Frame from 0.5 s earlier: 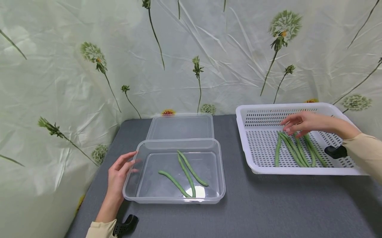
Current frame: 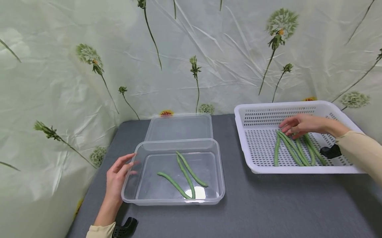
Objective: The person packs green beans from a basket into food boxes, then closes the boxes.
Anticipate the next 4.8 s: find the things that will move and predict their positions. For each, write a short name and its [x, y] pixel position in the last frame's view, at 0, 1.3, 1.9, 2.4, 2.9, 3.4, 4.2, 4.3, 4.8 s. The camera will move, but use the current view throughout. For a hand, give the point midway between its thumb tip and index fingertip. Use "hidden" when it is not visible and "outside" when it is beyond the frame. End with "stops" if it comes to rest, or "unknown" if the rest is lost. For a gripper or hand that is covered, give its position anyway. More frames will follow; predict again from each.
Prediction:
green bean: [295, 147] [293, 145] [290, 137] [288, 134] [278, 127] [276, 124] [253, 131] [250, 133] [236, 144]
right hand: [284, 130] [278, 129] [274, 120] [271, 114] [271, 113] [269, 108] [249, 119] [246, 122] [232, 131]

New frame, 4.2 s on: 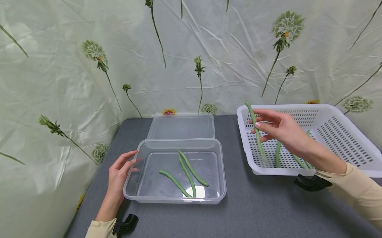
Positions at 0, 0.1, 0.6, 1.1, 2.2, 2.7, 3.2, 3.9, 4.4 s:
green bean: [257, 132] [254, 134] [240, 144] [227, 149] [200, 167] [198, 168] [199, 170] [191, 172] [191, 172]
right hand: [252, 120] [250, 122] [236, 131] [223, 136] [195, 153] [188, 157] [188, 159] [191, 153] [198, 153]

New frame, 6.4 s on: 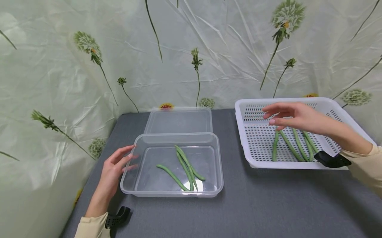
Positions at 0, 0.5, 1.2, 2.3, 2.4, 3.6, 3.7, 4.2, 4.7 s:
green bean: [289, 144] [289, 144] [289, 144] [291, 142] [291, 140] [283, 128] [283, 127] [278, 127] [274, 124]
right hand: [267, 118] [276, 119] [281, 128] [275, 131] [275, 128] [273, 114] [273, 113] [271, 113] [268, 106]

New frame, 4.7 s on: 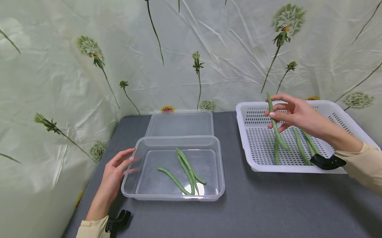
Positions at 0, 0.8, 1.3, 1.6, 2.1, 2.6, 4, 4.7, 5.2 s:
green bean: [275, 127] [255, 132] [243, 135] [231, 143] [214, 152] [201, 168] stops
right hand: [269, 109] [250, 116] [240, 120] [228, 128] [210, 139] [191, 154] [204, 157] [243, 151] [266, 142]

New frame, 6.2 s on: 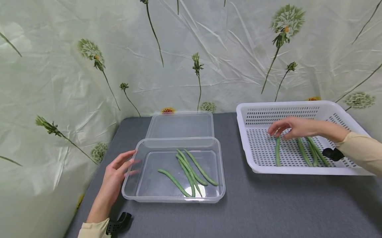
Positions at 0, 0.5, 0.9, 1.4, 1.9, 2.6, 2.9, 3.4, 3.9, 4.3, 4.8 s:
green bean: [278, 150] [278, 150] [269, 147] [270, 137] [277, 131] [277, 128] [279, 125] [279, 126] [273, 125] [267, 127] [252, 130]
right hand: [276, 138] [274, 140] [275, 141] [276, 137] [283, 138] [280, 133] [283, 128] [283, 130] [278, 131] [270, 133] [254, 138]

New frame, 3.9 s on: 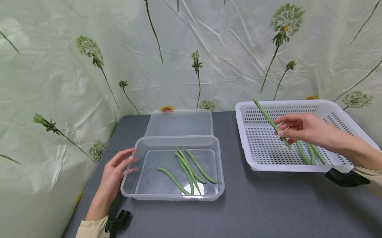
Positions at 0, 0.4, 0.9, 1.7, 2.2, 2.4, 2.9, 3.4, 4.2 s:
green bean: [272, 123] [267, 125] [252, 128] [215, 144] [197, 156] [196, 158] [191, 171] stops
right hand: [277, 130] [269, 132] [253, 136] [217, 155] [198, 163] [195, 164] [196, 165] [201, 164] [239, 145]

